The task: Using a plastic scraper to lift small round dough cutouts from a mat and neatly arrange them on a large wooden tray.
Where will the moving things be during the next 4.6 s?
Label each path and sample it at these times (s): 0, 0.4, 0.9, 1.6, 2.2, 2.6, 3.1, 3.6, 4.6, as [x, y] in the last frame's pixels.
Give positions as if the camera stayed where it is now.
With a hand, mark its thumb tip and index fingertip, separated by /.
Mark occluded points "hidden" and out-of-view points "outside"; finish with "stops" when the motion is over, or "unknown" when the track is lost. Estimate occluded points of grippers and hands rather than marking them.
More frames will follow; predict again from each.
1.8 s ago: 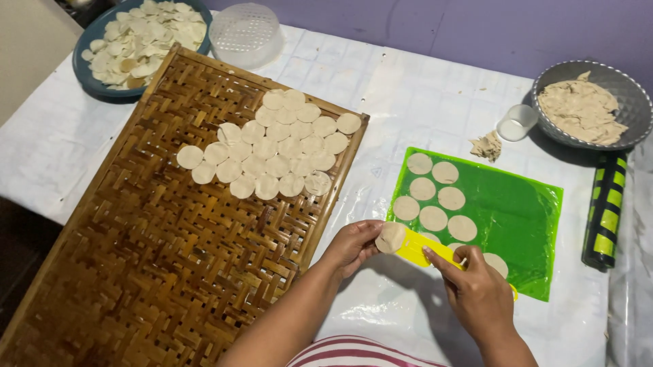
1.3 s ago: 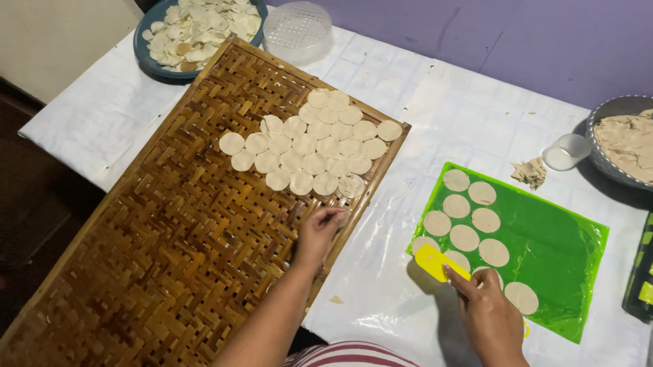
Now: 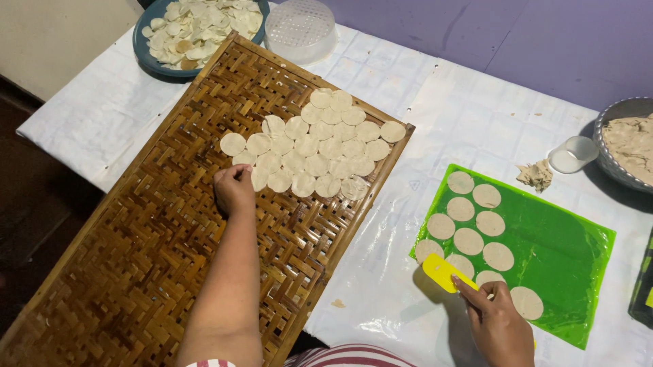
yellow plastic scraper: [453, 278] [503, 277] [541, 298] [530, 286] [502, 265] [460, 278] [449, 277] [456, 275] [525, 265]
round dough cutout: [498, 256] [498, 256] [498, 256] [500, 250] [475, 238] [420, 252] [374, 228] [341, 203] [341, 201]
left hand: [249, 170]/[247, 170] [253, 166]/[251, 158] [396, 257]/[401, 244] [394, 255]/[399, 244] [403, 235]/[413, 233] [402, 242]/[407, 240] [377, 228]/[382, 206] [333, 200]/[329, 178] [391, 244]/[394, 227]
right hand: [467, 305]/[456, 281] [510, 304]/[501, 281] [544, 306]/[538, 297] [526, 300]/[522, 285] [513, 289]/[505, 264] [466, 298]/[453, 273] [461, 304]/[449, 278] [468, 304]/[458, 279] [523, 285]/[521, 266]

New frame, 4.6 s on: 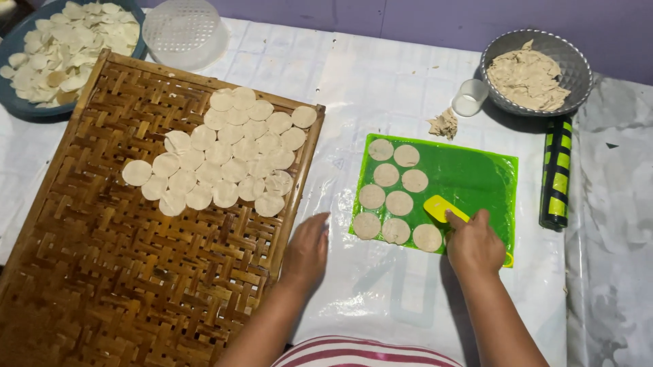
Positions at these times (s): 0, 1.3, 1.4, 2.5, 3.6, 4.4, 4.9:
yellow plastic scraper: [452, 215] [393, 230] [387, 235] [387, 241] [434, 177] [427, 166] [380, 229]
round dough cutout: [414, 180] [356, 215] [350, 217] [246, 208] stops
round dough cutout: [406, 155] [406, 155] [406, 155] [406, 155] [406, 155] [406, 148] [342, 219]
left hand: [325, 232]/[324, 215] [336, 208]/[362, 217] [338, 210]/[356, 213] [245, 210]/[240, 202] [341, 245]/[342, 233] [330, 228]/[334, 223] [327, 212]/[341, 213]
right hand: [453, 234]/[449, 217] [408, 246]/[390, 224] [400, 253]/[380, 231] [403, 264]/[388, 243] [439, 189]/[428, 178] [430, 182]/[424, 167] [389, 248]/[370, 228]

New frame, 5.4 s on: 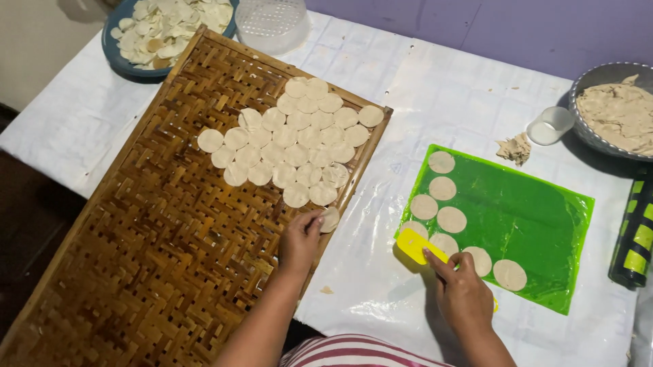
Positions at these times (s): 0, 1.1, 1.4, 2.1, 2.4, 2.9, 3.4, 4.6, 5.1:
yellow plastic scraper: [428, 252] [482, 272] [572, 303] [559, 316] [551, 312] [534, 287] [470, 290] [419, 278] [495, 275]
round dough cutout: [329, 219] [267, 193] stops
round dough cutout: [509, 274] [509, 274] [509, 274] [509, 274] [518, 269] [502, 262] [410, 253] [243, 193] [239, 191]
left hand: [322, 221]/[323, 214] [254, 193]/[243, 180] [341, 216]/[340, 201] [386, 245]/[390, 236] [387, 243]/[393, 234] [427, 243]/[443, 256] [410, 252]/[411, 249] [234, 186]/[232, 181] [262, 191]/[255, 174]
right hand: [437, 279]/[424, 255] [490, 302]/[481, 277] [579, 332]/[574, 306] [558, 326]/[554, 311] [549, 329]/[543, 307] [543, 318]/[535, 289] [480, 318]/[468, 291] [423, 296]/[416, 277] [497, 307]/[491, 280]

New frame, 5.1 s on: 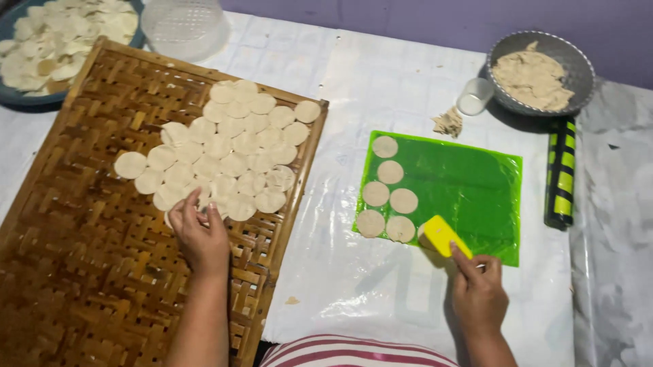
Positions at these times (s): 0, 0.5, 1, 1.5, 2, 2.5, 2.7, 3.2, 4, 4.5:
yellow plastic scraper: [451, 243] [474, 264] [469, 258] [426, 249] [389, 251] [393, 250] [393, 252] [418, 241] [441, 220] [436, 216]
round dough cutout: [428, 234] [428, 234] [436, 232] [393, 234] [342, 242] [278, 224] [270, 223] [264, 220] [270, 224] [270, 224]
left hand: [212, 206]/[201, 190] [349, 242]/[352, 230] [347, 243]/[351, 231] [354, 222]/[379, 236] [345, 233]/[346, 230] [268, 219]/[268, 214] [260, 215]/[260, 211] [252, 214]/[252, 211] [334, 246]/[336, 241] [334, 246]/[334, 242]
right hand: [458, 271]/[449, 248] [479, 284]/[471, 266] [473, 274]/[464, 258] [442, 268]/[427, 246] [403, 277]/[388, 252] [409, 273]/[394, 250] [409, 273]/[395, 252] [434, 268]/[420, 246] [449, 231]/[435, 220] [441, 226]/[429, 217]

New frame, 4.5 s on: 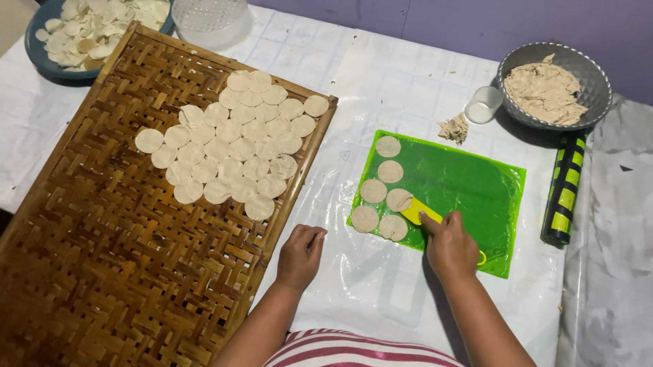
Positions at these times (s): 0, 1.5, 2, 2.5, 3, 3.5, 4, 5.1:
yellow plastic scraper: [428, 218] [371, 246] [381, 237] [421, 200] [417, 191] [381, 197] [353, 231] [442, 166]
round dough cutout: [399, 200] [251, 220] [238, 211] [232, 209] stops
round dough cutout: [390, 171] [390, 171] [390, 171] [390, 171] [391, 171] [355, 180] [301, 220] [205, 208]
left hand: [322, 236]/[323, 233] [246, 218]/[245, 212] [235, 210]/[224, 200] [272, 215]/[265, 203] [322, 246]/[321, 232] [303, 207]/[326, 209] [301, 220]/[303, 214] [204, 210]/[186, 200]
right hand: [432, 228]/[420, 219] [384, 266]/[369, 246] [395, 260]/[381, 240] [432, 214]/[419, 199] [425, 202]/[412, 191] [399, 215]/[383, 194] [366, 253]/[347, 234] [444, 189]/[440, 177]

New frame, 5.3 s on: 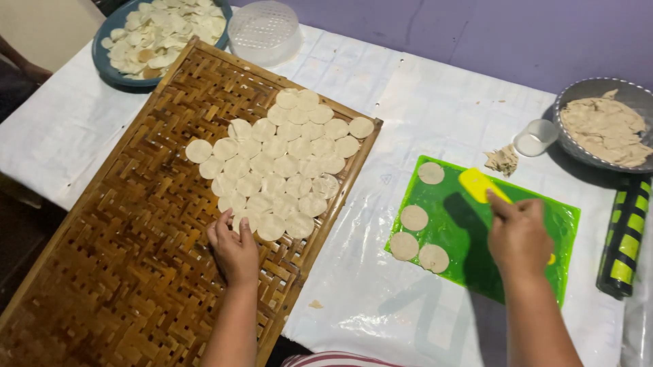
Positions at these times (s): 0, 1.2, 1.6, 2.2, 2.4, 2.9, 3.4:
yellow plastic scraper: [488, 193] [458, 189] [451, 183] [402, 232] [398, 238] [410, 246] [415, 249]
round dough cutout: [431, 172] [433, 171] [431, 166] [364, 221] [349, 223] [232, 211] [214, 202]
left hand: [244, 222]/[230, 212] [346, 247]/[346, 230] [346, 241]/[348, 230] [352, 213]/[360, 213] [346, 218]/[348, 215] [229, 207]/[230, 201] [205, 196]/[204, 194]
right hand: [497, 214]/[491, 197] [465, 206]/[452, 193] [458, 202]/[451, 184] [416, 253]/[396, 233] [410, 258]/[395, 241] [425, 267]/[411, 248] [432, 271]/[418, 250]

